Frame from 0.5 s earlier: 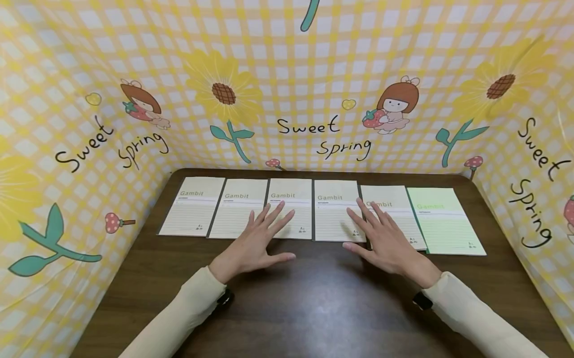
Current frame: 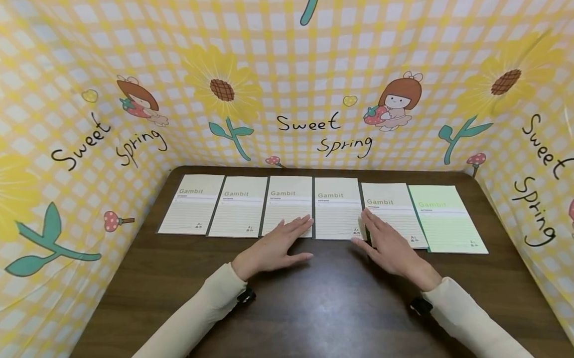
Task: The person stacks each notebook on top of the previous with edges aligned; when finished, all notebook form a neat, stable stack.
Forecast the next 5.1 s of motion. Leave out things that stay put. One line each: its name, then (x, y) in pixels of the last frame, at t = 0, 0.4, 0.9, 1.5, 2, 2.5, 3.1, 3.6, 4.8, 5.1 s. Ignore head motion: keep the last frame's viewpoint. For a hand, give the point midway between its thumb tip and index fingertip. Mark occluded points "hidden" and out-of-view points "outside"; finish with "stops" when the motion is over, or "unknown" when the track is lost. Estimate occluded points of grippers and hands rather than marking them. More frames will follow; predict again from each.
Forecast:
cream Gambit notebook: (339, 208) (339, 208) (340, 215) (341, 228) (341, 228) (342, 229) (335, 219) (301, 209) (287, 206) (288, 205)
left hand: (302, 237) (313, 244) (314, 259) (312, 260) (294, 242) (297, 242) (298, 237) (266, 228) (252, 220) (261, 222)
right hand: (347, 225) (339, 238) (338, 252) (343, 259) (361, 248) (363, 249) (350, 244) (314, 232) (300, 224) (310, 225)

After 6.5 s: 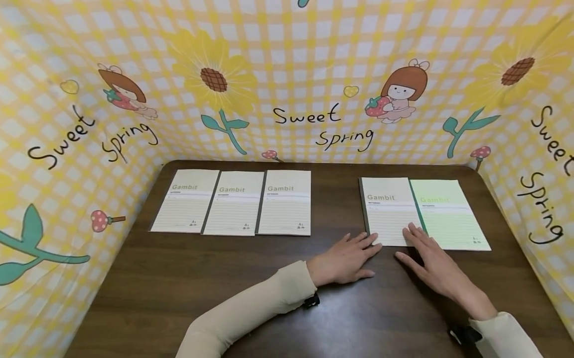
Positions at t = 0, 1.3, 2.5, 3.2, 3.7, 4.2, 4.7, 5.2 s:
cream Gambit notebook: (392, 211) (353, 233) (356, 238) (335, 227) (299, 211) (284, 202) stops
left hand: (368, 258) (327, 285) (317, 252) (297, 241) (263, 224) (250, 217) stops
right hand: (389, 240) (351, 271) (374, 257) (351, 246) (314, 229) (299, 217) stops

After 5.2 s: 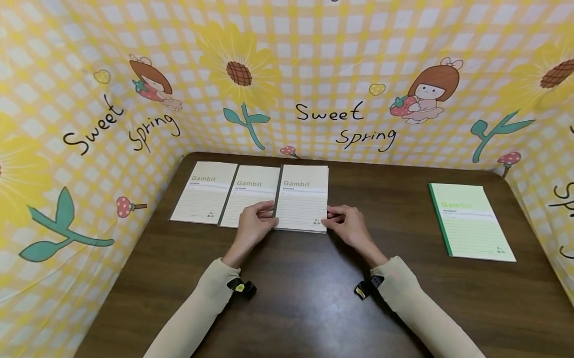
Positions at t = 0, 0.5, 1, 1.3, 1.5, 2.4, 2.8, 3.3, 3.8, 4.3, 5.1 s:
green Gambit notebook: (470, 221) (470, 221) (470, 221) (470, 221) (470, 221) (470, 221) (470, 221) (469, 220) (449, 220) (407, 224) (385, 231)
left hand: (267, 210) (267, 209) (269, 208) (270, 207) (282, 210) (388, 256) (426, 261) (449, 264) (427, 263) (385, 273) (362, 266)
right hand: (314, 214) (313, 216) (313, 217) (322, 216) (343, 224) (432, 253) (457, 256) (471, 253) (447, 258) (407, 267) (389, 272)

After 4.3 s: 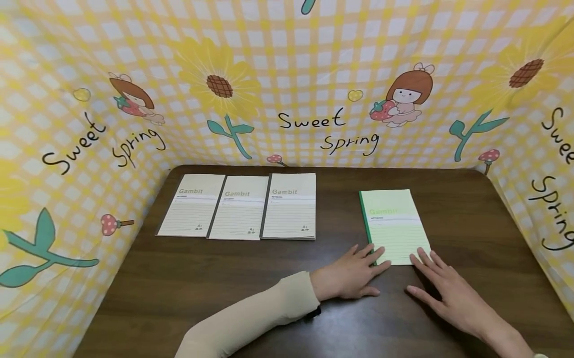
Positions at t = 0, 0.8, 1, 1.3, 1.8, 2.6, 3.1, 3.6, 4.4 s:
green Gambit notebook: (394, 226) (372, 234) (373, 234) (373, 235) (373, 238) (357, 230) (316, 210) (292, 201) (289, 204)
left hand: (375, 277) (352, 271) (345, 252) (339, 247) (334, 243) (317, 239) (280, 224) (258, 215) (255, 218)
right hand: (397, 269) (379, 275) (391, 261) (398, 255) (396, 259) (372, 249) (332, 227) (306, 216) (303, 220)

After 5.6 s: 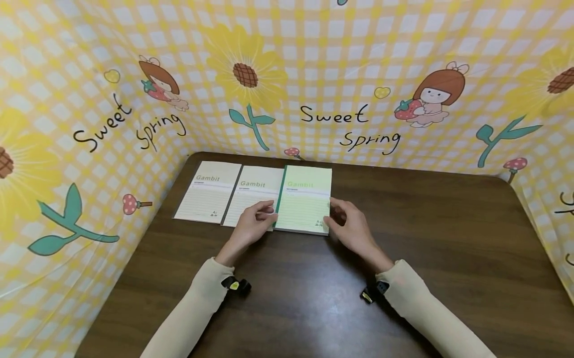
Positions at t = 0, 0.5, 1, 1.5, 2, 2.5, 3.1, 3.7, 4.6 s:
cream Gambit notebook: (253, 197) (253, 197) (254, 198) (253, 201) (248, 220) (247, 225) (246, 226) (246, 226) (238, 235)
left hand: (266, 208) (247, 218) (243, 224) (242, 230) (236, 256) (235, 261) (212, 239) (207, 235) (196, 246)
right hand: (315, 208) (269, 227) (243, 241) (241, 246) (237, 274) (238, 278) (246, 259) (263, 246) (253, 253)

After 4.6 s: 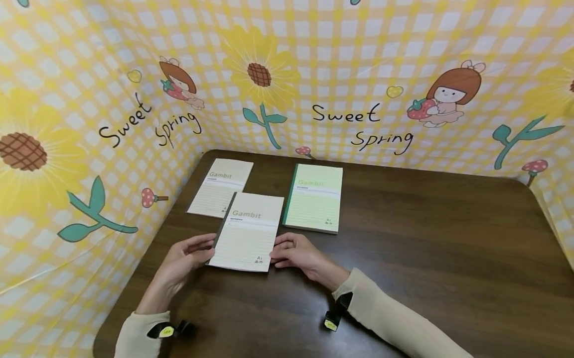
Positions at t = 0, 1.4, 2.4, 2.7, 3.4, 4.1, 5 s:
cream Gambit notebook: (248, 231) (311, 195) stops
left hand: (208, 239) (273, 206) (278, 206) (278, 207) (273, 205) (226, 213) (203, 213)
right hand: (263, 248) (322, 210) (326, 210) (326, 210) (326, 204) (276, 211) (219, 227)

